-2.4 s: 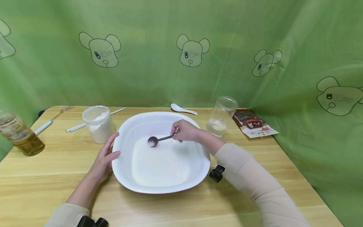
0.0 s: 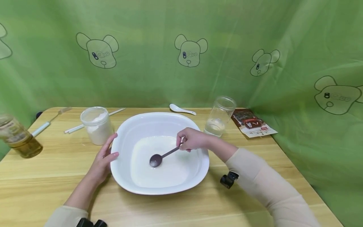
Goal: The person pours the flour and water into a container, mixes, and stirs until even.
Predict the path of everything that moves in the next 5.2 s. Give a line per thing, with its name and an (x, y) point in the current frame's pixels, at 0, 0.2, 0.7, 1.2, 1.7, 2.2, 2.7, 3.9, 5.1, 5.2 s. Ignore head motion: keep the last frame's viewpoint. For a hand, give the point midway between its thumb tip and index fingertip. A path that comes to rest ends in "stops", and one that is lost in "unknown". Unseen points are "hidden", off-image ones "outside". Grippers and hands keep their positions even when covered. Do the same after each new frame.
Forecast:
dark brown long-handled spoon: (167, 154) (178, 149) (178, 133) (154, 151) (179, 163) (180, 139) (154, 143) (188, 144) (183, 157) (187, 149)
right hand: (189, 148) (199, 142) (196, 132) (176, 147) (199, 153) (199, 135) (175, 141) (206, 139) (203, 149) (206, 144)

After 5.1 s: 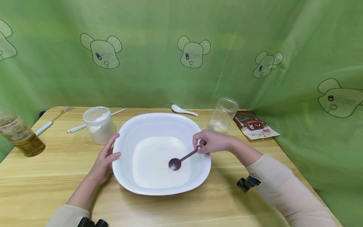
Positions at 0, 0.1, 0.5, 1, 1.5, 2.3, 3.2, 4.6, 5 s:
dark brown long-handled spoon: (185, 158) (189, 150) (177, 137) (156, 154) (184, 161) (165, 138) (189, 147) (190, 162) (190, 140)
right hand: (205, 150) (208, 145) (196, 135) (179, 150) (205, 154) (185, 137) (208, 144) (210, 152) (208, 136)

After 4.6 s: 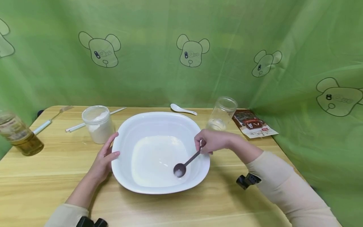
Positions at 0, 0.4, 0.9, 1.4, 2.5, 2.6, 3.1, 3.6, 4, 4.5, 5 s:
dark brown long-handled spoon: (189, 161) (190, 139) (160, 139) (162, 164) (159, 145) (157, 151) (183, 165) (187, 140) (162, 141) (177, 158) (188, 139)
right hand: (209, 151) (207, 135) (180, 138) (185, 156) (181, 144) (179, 148) (204, 157) (204, 138) (182, 140) (199, 151) (206, 136)

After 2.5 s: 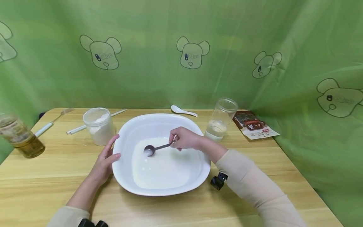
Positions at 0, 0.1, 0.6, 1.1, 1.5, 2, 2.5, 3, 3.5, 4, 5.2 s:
dark brown long-handled spoon: (160, 147) (157, 153) (183, 167) (187, 142) (162, 143) (178, 160) (188, 140) (167, 149) (192, 142) (170, 137) (180, 136)
right hand: (181, 145) (179, 150) (204, 158) (204, 139) (183, 141) (199, 152) (206, 137) (189, 145) (210, 137) (188, 136) (197, 135)

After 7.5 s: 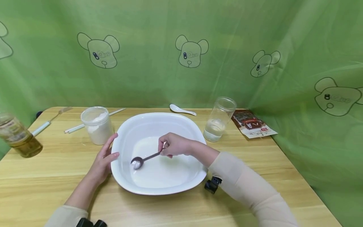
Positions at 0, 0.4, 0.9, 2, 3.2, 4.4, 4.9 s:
dark brown long-handled spoon: (149, 158) (175, 170) (186, 142) (189, 154) (163, 168) (153, 144) (178, 160)
right hand: (171, 153) (195, 159) (205, 138) (208, 145) (186, 158) (173, 143) (198, 152)

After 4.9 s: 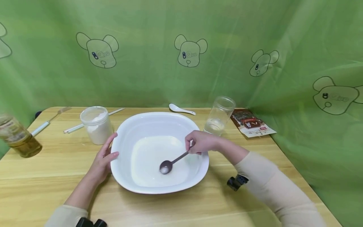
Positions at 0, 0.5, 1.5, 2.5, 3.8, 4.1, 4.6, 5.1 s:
dark brown long-handled spoon: (177, 159) (181, 139) (186, 140) (158, 147) (156, 165) (179, 164) (181, 137) (151, 143)
right hand: (197, 151) (199, 136) (204, 136) (179, 143) (178, 157) (199, 154) (198, 134) (172, 141)

